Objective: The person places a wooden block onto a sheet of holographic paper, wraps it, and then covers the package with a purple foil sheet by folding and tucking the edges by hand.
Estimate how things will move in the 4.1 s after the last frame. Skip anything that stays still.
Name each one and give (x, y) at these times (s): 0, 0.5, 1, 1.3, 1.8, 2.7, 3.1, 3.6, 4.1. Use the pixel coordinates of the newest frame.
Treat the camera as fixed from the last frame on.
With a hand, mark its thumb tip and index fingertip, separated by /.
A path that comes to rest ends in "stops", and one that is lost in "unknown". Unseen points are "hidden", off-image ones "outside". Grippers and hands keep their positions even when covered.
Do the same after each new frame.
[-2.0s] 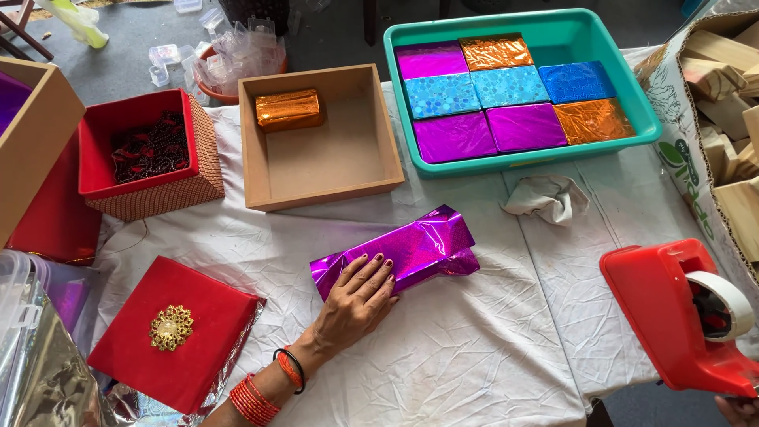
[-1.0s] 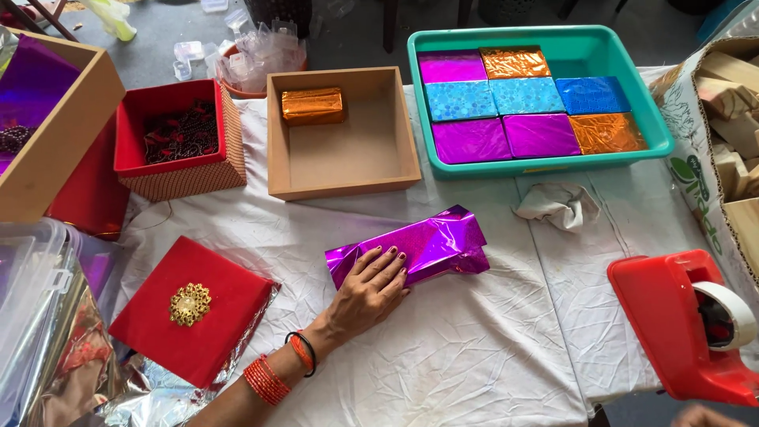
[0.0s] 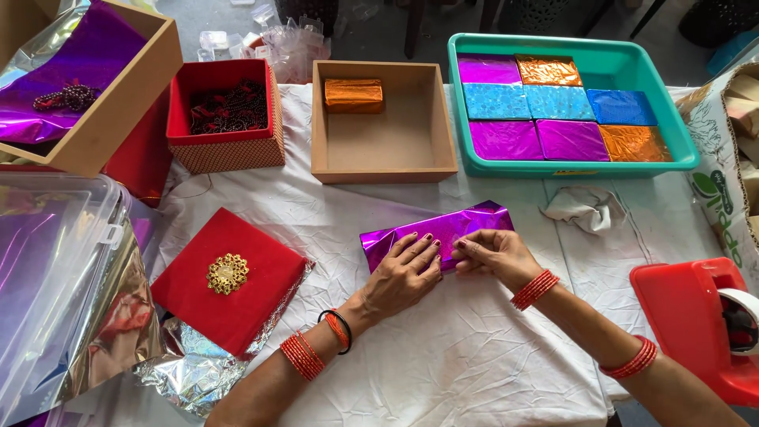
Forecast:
right hand: (467, 242)/(459, 244) (489, 240)/(479, 235) (449, 241)/(444, 245) (453, 245)/(446, 245) (451, 253)/(448, 252) (444, 253)/(452, 230) (445, 253)/(456, 224) (444, 255)/(461, 219) (450, 255)/(477, 229)

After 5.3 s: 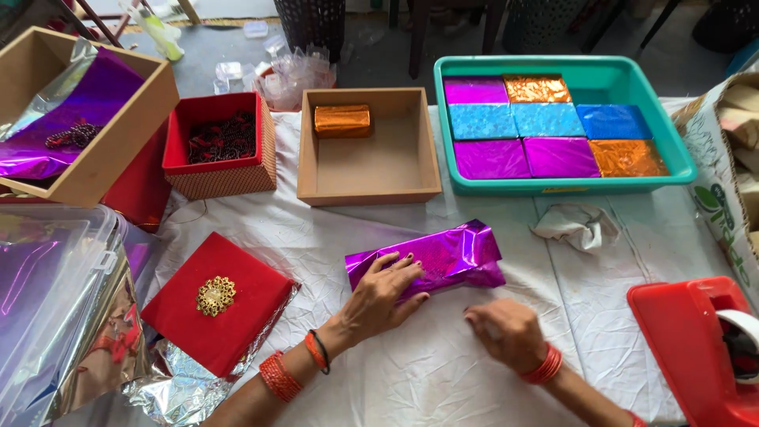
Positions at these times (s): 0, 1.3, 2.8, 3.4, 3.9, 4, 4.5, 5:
purple foil-wrapped block: (425, 262) (439, 288) (448, 289) (439, 299) (437, 301) (438, 300) (433, 307) (434, 308)
left hand: (425, 296)/(419, 270) (429, 299)/(407, 251) (452, 310)/(409, 247) (450, 312)/(411, 247) (456, 305)/(417, 240) (459, 307)/(418, 242) stops
right hand: (473, 314)/(475, 308) (459, 284)/(456, 274) (494, 296)/(514, 227) (466, 294)/(451, 284) (451, 293)/(441, 289) (446, 295)/(438, 288) (434, 302)/(429, 294) (431, 308)/(395, 296)

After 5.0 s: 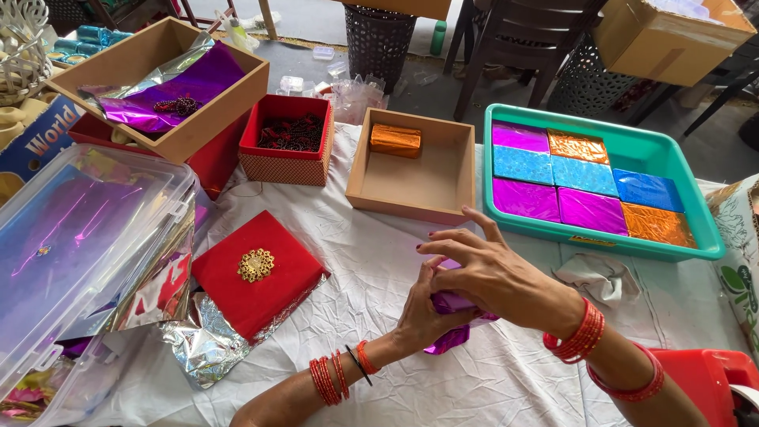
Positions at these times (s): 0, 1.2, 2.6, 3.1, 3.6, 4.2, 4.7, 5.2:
purple foil-wrapped block: (454, 307) (467, 304) stops
left hand: (480, 317)/(450, 255) (477, 315)/(454, 260) (477, 311)/(458, 262) (464, 291)/(458, 252) (463, 276)/(461, 248) (465, 274)/(461, 250) (465, 283)/(443, 249) (465, 261)/(456, 239)
right hand: (454, 301)/(426, 281) (537, 313)/(520, 287) (484, 303)/(487, 278) (483, 290)/(494, 271) (481, 284)/(492, 269) (475, 293)/(501, 265) (477, 281)/(489, 265) (476, 281)/(488, 265)

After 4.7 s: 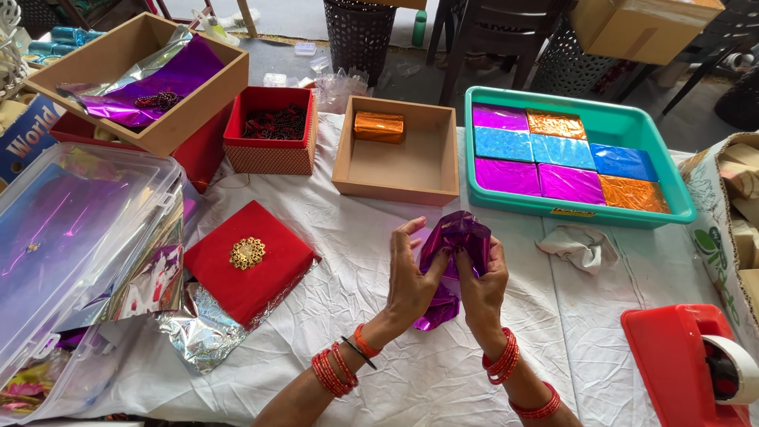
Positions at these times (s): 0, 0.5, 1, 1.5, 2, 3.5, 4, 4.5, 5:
left hand: (446, 252)/(423, 221) (443, 228)/(432, 206) (450, 257)/(430, 210) (451, 247)/(453, 239) (453, 249)/(452, 244) (455, 226)/(459, 210) (454, 244)/(444, 196) (437, 252)/(435, 227) (442, 249)/(436, 225)
right hand: (458, 251)/(470, 236) (458, 251)/(468, 235) (462, 249)/(474, 233) (466, 251)/(493, 222) (493, 241)/(527, 217) (462, 262)/(486, 240) (455, 253)/(477, 234) (452, 255)/(472, 237) (451, 266)/(461, 249)

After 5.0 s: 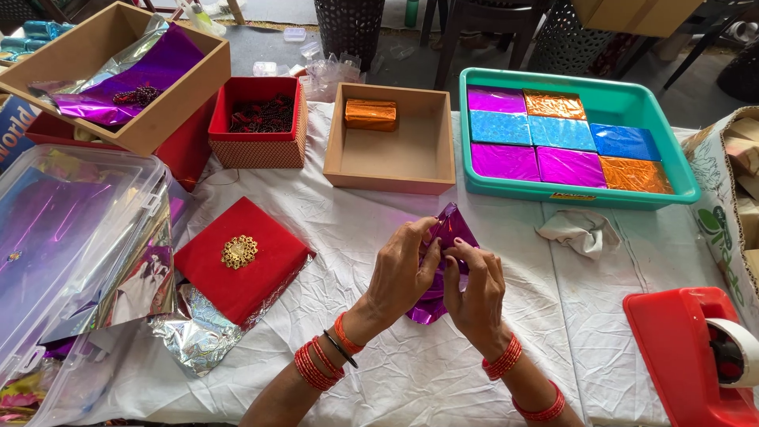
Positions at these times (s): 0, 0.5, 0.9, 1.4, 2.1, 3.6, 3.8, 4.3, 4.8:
left hand: (438, 242)/(432, 218) (449, 253)/(447, 236) (453, 255)/(454, 234) (451, 243)/(458, 223) (446, 250)/(454, 220) (449, 260)/(448, 239) (449, 263)/(443, 244) (449, 263)/(443, 247) (452, 270)/(455, 252)
right hand: (449, 259)/(458, 242) (455, 272)/(457, 255) (475, 273)/(482, 256) (466, 280)/(466, 261) (443, 285)/(443, 259) (463, 282)/(459, 256) (459, 285)/(455, 257) (467, 275)/(461, 254) (475, 270)/(469, 251)

